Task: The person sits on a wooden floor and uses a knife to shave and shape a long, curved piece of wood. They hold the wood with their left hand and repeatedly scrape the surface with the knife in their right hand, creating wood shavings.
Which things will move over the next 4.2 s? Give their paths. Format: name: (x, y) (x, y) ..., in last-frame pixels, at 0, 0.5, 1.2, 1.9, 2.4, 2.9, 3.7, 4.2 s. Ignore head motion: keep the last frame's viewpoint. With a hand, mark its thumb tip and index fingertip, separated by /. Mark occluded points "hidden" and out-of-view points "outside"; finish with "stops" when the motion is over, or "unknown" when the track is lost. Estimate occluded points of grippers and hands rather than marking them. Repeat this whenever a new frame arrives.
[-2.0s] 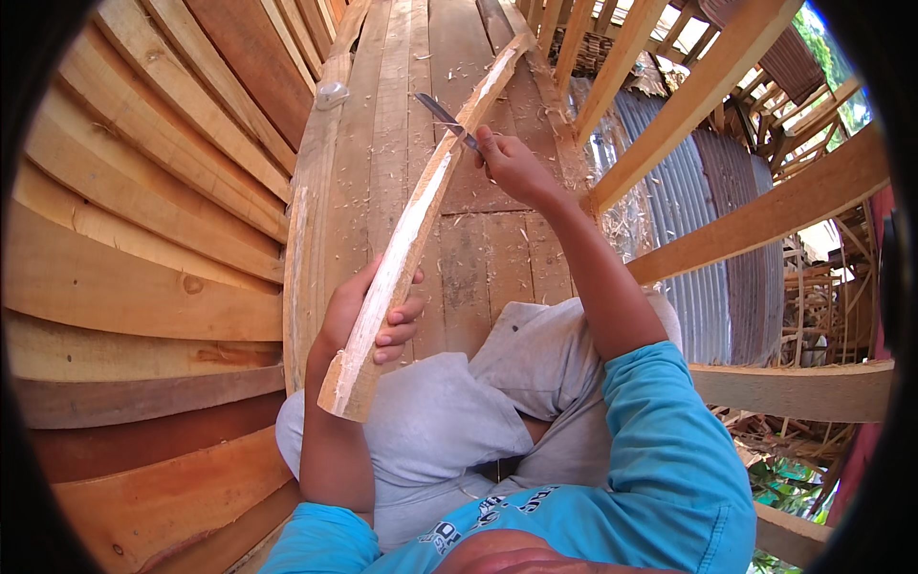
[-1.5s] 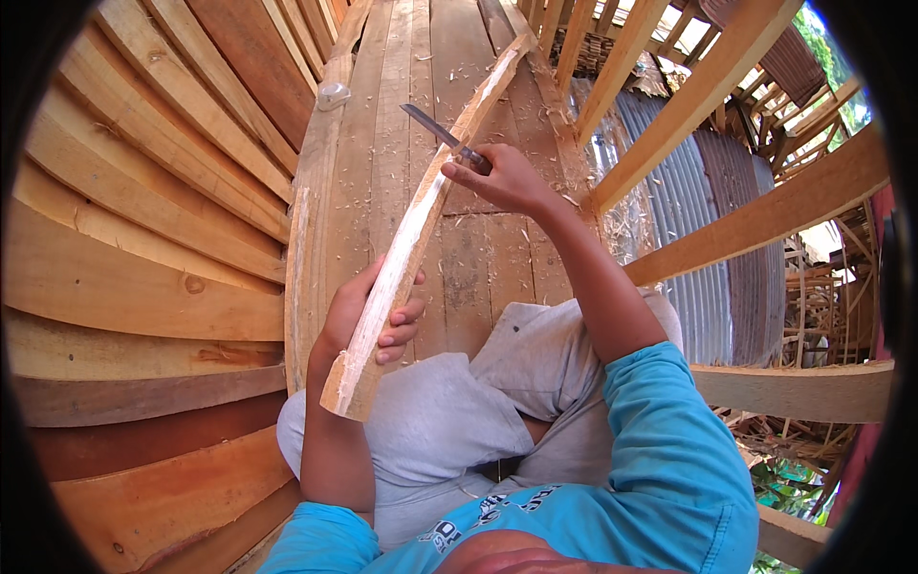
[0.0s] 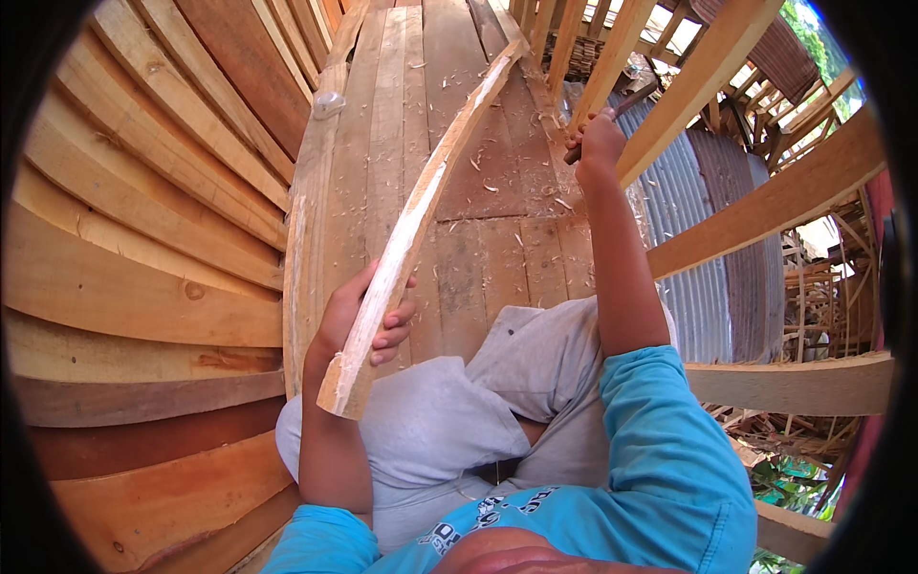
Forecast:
long curved piece of wood: (420, 208) (401, 210) (427, 211) (389, 218) (414, 217) (424, 209) (390, 210) (412, 209)
knife with dark handle: (610, 118) (481, 150) (461, 153) (411, 179) (426, 197) (420, 188) (411, 171) (448, 141)
left hand: (376, 260)/(413, 283) (366, 259)/(397, 273) (390, 259)/(428, 286) (351, 259)/(391, 277) (374, 257)/(412, 286) (385, 265)/(418, 292) (350, 243)/(387, 261) (373, 251)/(407, 262)
right hand: (602, 105)/(588, 118) (471, 148)/(480, 160) (497, 146)/(503, 169) (445, 168)/(466, 198) (458, 183)/(469, 207) (508, 149)/(512, 166) (445, 179)/(451, 175) (466, 163)/(472, 159)

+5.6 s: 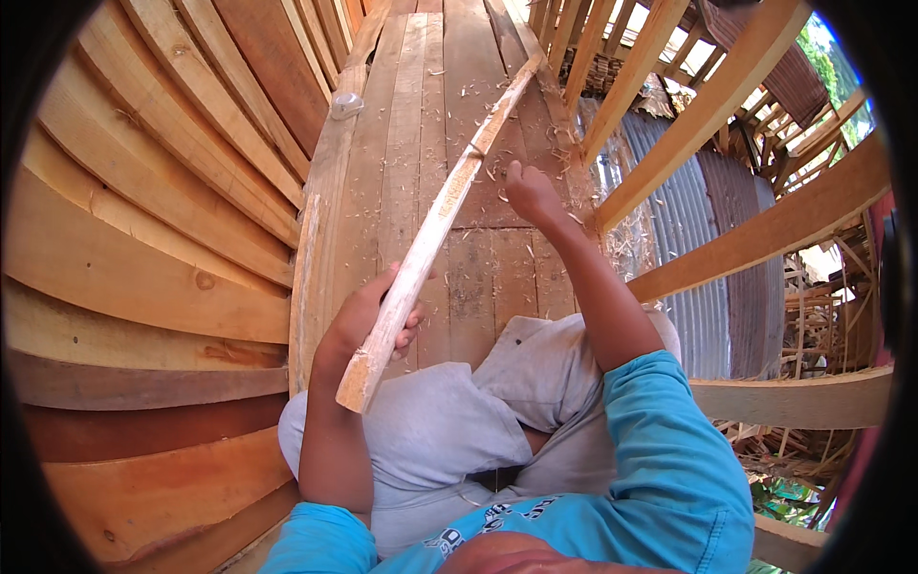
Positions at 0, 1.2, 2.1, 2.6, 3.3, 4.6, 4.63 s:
long curved piece of wood: (439, 220) (415, 221) (442, 212) (449, 222) (440, 228) (431, 228) (431, 228)
knife with dark handle: hidden (456, 164) (445, 184) (470, 167) (448, 185) (489, 138) (488, 138)
left hand: (399, 264)/(437, 280) (382, 257)/(424, 260) (402, 263)/(440, 271) (412, 269)/(451, 283) (406, 273)/(446, 291) (387, 278)/(429, 296) (387, 278)/(428, 295)
right hand: (518, 166)/(520, 184) (495, 164)/(497, 196) (477, 181)/(485, 203) (496, 170)/(501, 187) (496, 164)/(499, 191) (513, 141)/(506, 166) (509, 140)/(504, 165)

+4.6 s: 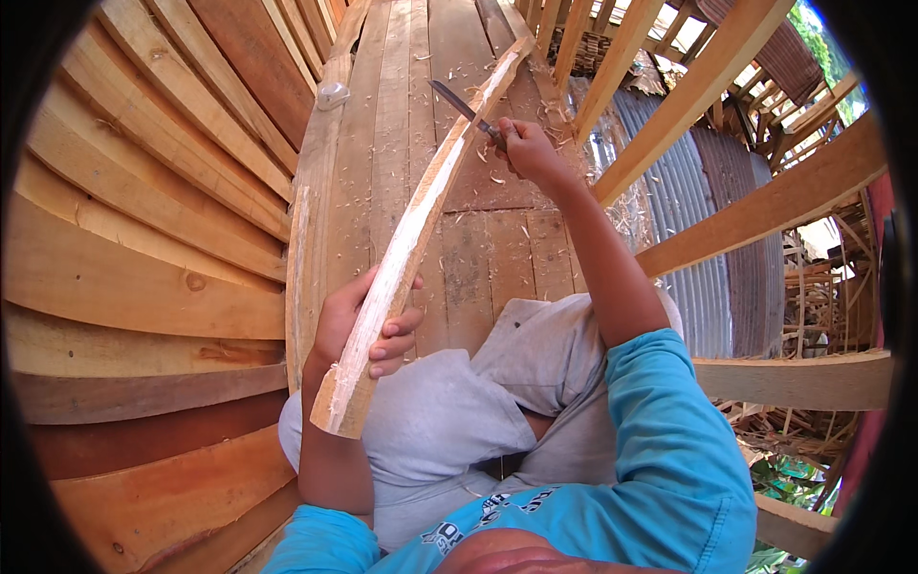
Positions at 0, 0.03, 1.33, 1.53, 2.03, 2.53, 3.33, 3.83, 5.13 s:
long curved piece of wood: (417, 214) (417, 214) (424, 211) (424, 211) (428, 212) (424, 214) (441, 197) (455, 191) (442, 229)
knife with dark handle: (475, 119) (474, 119) (468, 121) (461, 117) (470, 125) (482, 132) (553, 146) (554, 116) (541, 135)
left hand: (375, 268)/(419, 284) (375, 268)/(418, 283) (381, 267)/(421, 285) (381, 266)/(421, 285) (380, 264)/(426, 286) (380, 258)/(426, 277) (386, 249)/(428, 268) (401, 234)/(446, 255) (323, 398)/(378, 353)
right hand: (499, 121)/(494, 147) (495, 121)/(491, 146) (472, 125)/(498, 169) (463, 132)/(493, 174) (476, 127)/(509, 161) (485, 126)/(517, 163) (544, 100)/(560, 140) (552, 128)/(546, 130) (529, 140)/(528, 159)

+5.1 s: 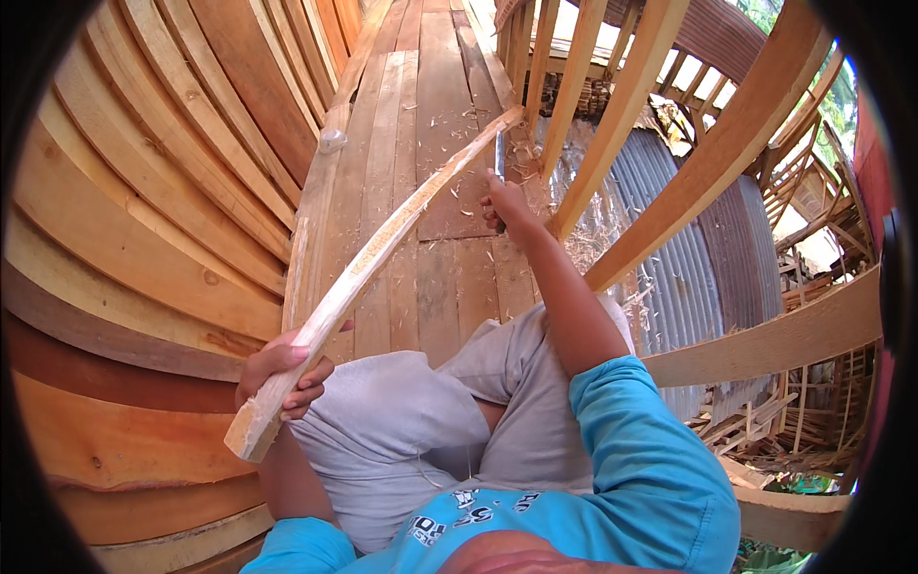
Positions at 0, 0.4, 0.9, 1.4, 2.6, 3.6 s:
long curved piece of wood: (393, 232) (402, 234) (384, 241) (369, 256) (372, 276) (398, 269)
knife with dark handle: (499, 168) (479, 172) (474, 162) (395, 231) (382, 263) (409, 224)
left hand: (296, 346)/(346, 329) (283, 357)/(341, 342) (339, 262)/(385, 274) (335, 270)/(374, 280) (355, 280)/(389, 287) (372, 281)/(399, 298)
right hand: (488, 172)/(490, 189) (454, 178)/(455, 192) (460, 180)/(461, 189) (416, 255)/(431, 250) (408, 247)/(425, 276) (432, 218)/(447, 239)

